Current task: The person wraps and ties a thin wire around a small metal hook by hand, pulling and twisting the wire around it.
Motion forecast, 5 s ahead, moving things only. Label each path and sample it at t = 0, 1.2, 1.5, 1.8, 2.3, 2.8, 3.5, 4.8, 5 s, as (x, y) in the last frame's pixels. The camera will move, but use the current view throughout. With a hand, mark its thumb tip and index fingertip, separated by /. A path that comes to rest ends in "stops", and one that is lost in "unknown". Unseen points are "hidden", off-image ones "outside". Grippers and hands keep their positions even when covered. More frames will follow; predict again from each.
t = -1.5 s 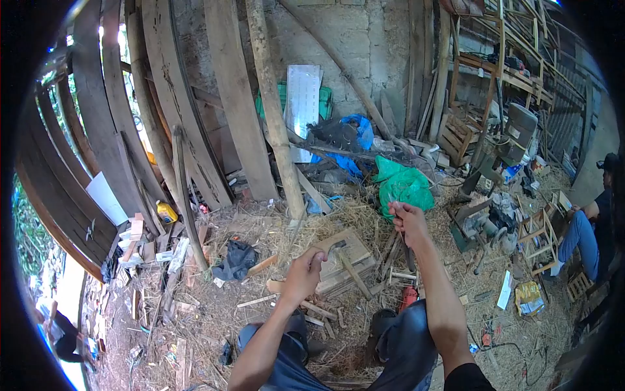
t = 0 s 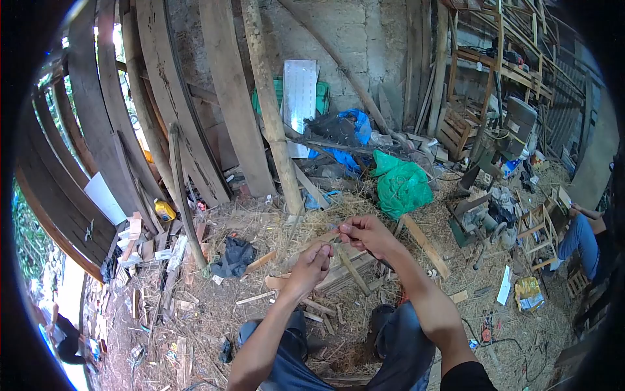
metal knife with dark handle: (363, 246) (387, 232) (361, 251) (380, 240) (373, 245) (407, 229) (345, 230) (370, 218) (360, 240)
thin wire-like strip: (335, 241) (350, 226) (335, 240) (342, 236) (337, 240) (334, 244) (321, 229) (330, 202) (330, 205)
left hand: (327, 247)/(331, 256) (329, 253)/(333, 262) (327, 251)/(333, 259) (328, 255)/(329, 257) (326, 254)/(327, 254) (323, 255)/(325, 256) (318, 223)/(321, 223) (324, 237)/(324, 234) (322, 237)/(323, 234)
right hand: (343, 226)/(338, 232) (371, 201)/(365, 207) (340, 230)/(335, 235) (362, 210)/(356, 216) (353, 220)/(350, 226) (394, 201)/(390, 198) (329, 230)/(331, 226) (361, 217)/(357, 199) (341, 227)/(335, 219)

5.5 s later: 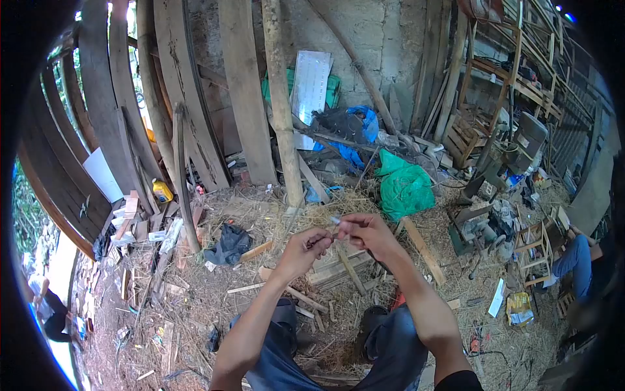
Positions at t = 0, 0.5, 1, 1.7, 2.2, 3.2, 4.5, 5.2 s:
metal knife with dark handle: (364, 243) (376, 238) (401, 229) (382, 240) (392, 236) (363, 250) (377, 249) (393, 261)
thin wire-like strip: (342, 224) (349, 231) (355, 234) (349, 232) (338, 235) (339, 239) (341, 246) (372, 238)
left hand: (329, 241)/(331, 239) (333, 252)/(333, 248) (325, 260)/(325, 255) (328, 255)/(329, 250) (316, 253)/(319, 248) (329, 252)/(330, 247) (327, 256)/(329, 253) (346, 263)/(348, 259)
right hand: (344, 224)/(338, 223) (356, 219)/(354, 224) (383, 204)/(380, 210) (364, 215)/(362, 219) (377, 208)/(373, 209) (342, 229)/(341, 238) (362, 220)/(361, 223) (373, 235)/(372, 241)

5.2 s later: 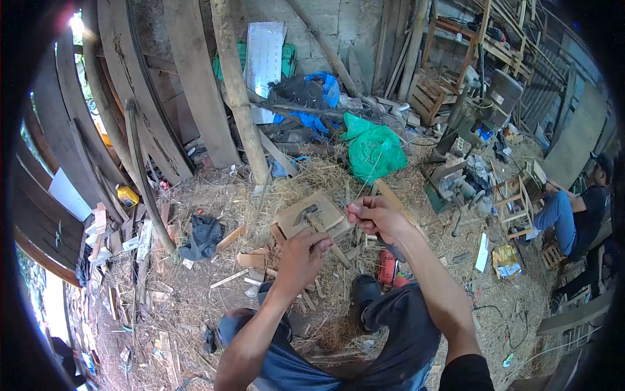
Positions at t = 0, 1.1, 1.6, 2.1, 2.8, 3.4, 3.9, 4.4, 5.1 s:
metal knife with dark handle: (378, 233) (373, 220) (359, 227) (368, 218) (370, 220) (389, 204) (346, 223) (386, 213) (337, 209)
thin wire-like strip: (352, 210) (355, 209) (328, 216) (327, 217) (343, 195) (338, 213) (314, 213) (333, 212) (302, 214)
left hand: (327, 243)/(329, 237) (327, 239)/(327, 232) (314, 244)/(314, 238) (302, 248)/(306, 241) (313, 242)/(318, 234) (305, 243)/(306, 238) (308, 234)/(306, 229) (297, 248)/(301, 244) (286, 220)/(287, 217)
right hand: (352, 207)/(352, 213) (353, 196)/(350, 201) (341, 200)/(339, 204) (352, 185)/(349, 190) (344, 189)/(346, 197) (384, 170)/(378, 171) (323, 202)/(318, 206) (371, 176)/(365, 182) (319, 212)/(322, 205)

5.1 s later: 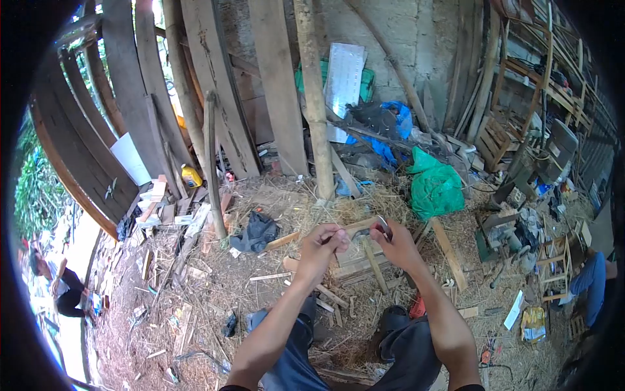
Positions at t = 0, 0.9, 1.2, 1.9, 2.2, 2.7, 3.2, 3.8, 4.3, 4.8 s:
metal knife with dark handle: (389, 235) (416, 234) (406, 241) (428, 241) (400, 254) (400, 251) (420, 237) (406, 247) (392, 255) (433, 239)
thin wire-like strip: (357, 232) (370, 232) (365, 229) (378, 243) (368, 241) (374, 239) (383, 233) (373, 240) (367, 242) (372, 249)
left hand: (342, 234)/(344, 231) (346, 243)/(343, 241) (352, 236)/(354, 238) (359, 253)/(363, 257) (356, 246)/(361, 252) (362, 251)/(365, 258) (362, 254)/(364, 261) (361, 251)/(364, 258) (359, 251)/(361, 257) (356, 256)/(358, 264)
right hand: (373, 233)/(377, 229) (398, 217)/(395, 221) (395, 218)/(389, 216) (421, 205)/(414, 209) (383, 229)/(375, 224) (383, 229)/(376, 232) (406, 210)/(400, 214) (387, 218)/(382, 223) (376, 231)/(368, 232) (431, 201)/(426, 203)

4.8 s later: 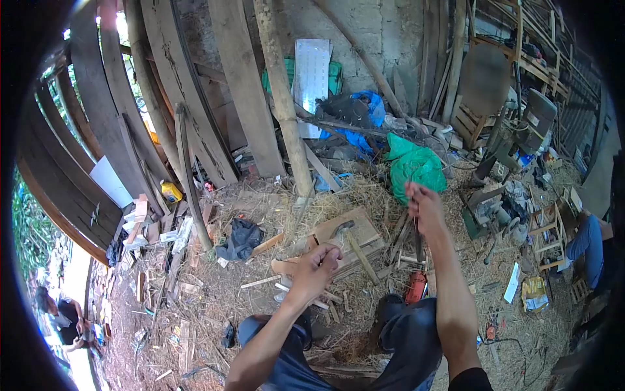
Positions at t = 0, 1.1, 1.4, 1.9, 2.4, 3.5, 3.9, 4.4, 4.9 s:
metal knife with dark handle: (415, 223) (379, 246) (380, 242) (381, 242) (394, 235) (411, 226) (388, 225) (385, 231) (383, 237)
thin wire-like strip: (352, 241) (341, 236) (349, 229) (347, 233) (361, 226) (347, 230) (344, 228) (347, 229) (351, 228)
left hand: (336, 251)/(339, 258) (329, 243)/(334, 249) (337, 244)/(339, 251) (334, 250)/(336, 252) (343, 248)/(347, 251) (329, 247)/(329, 246) (333, 239)/(335, 240) (333, 244)/(335, 243) (334, 245)/(334, 244)
right hand: (408, 185)/(403, 187) (362, 217)/(352, 211) (358, 215)/(351, 218) (367, 211)/(357, 213) (378, 196)/(372, 202) (408, 188)/(401, 190) (369, 201)/(363, 204) (375, 198)/(370, 199) (368, 205)/(364, 211)

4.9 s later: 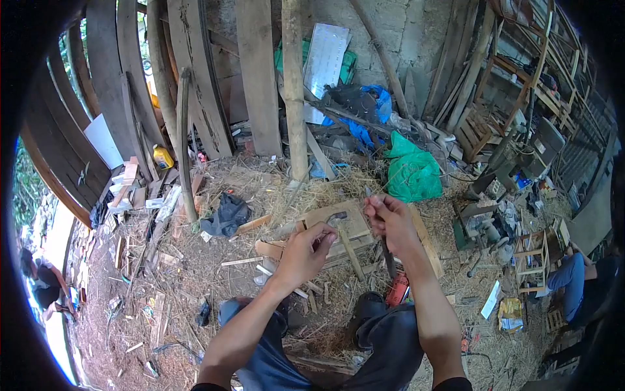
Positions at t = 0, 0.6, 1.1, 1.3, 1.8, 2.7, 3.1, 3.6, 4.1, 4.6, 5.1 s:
metal knife with dark handle: (383, 235) (396, 231) (427, 231) (374, 245) (404, 231) (388, 239) (402, 236) (402, 232) (371, 245) (410, 232) (400, 228)
thin wire-like strip: (352, 220) (357, 217) (328, 222) (338, 221) (323, 231) (327, 232) (316, 227) (324, 230) (341, 219) (326, 230) (314, 219)
left hand: (332, 235)/(332, 234) (329, 239)/(329, 236) (316, 231)/(314, 229) (325, 227)/(325, 225) (325, 240)/(327, 244) (327, 234)/(329, 240) (312, 226)/(313, 229) (323, 233)/(325, 236) (329, 231)/(328, 230) (323, 238)/(323, 239) (310, 222)/(310, 223)
right hand: (373, 199)/(367, 204) (389, 193)/(385, 197) (433, 193)/(432, 193) (363, 208)/(358, 203) (398, 192)/(391, 198) (375, 200)/(370, 207) (398, 199)/(390, 199) (395, 193)/(389, 198) (358, 212)/(351, 218) (406, 192)/(400, 193) (380, 204)/(379, 205)

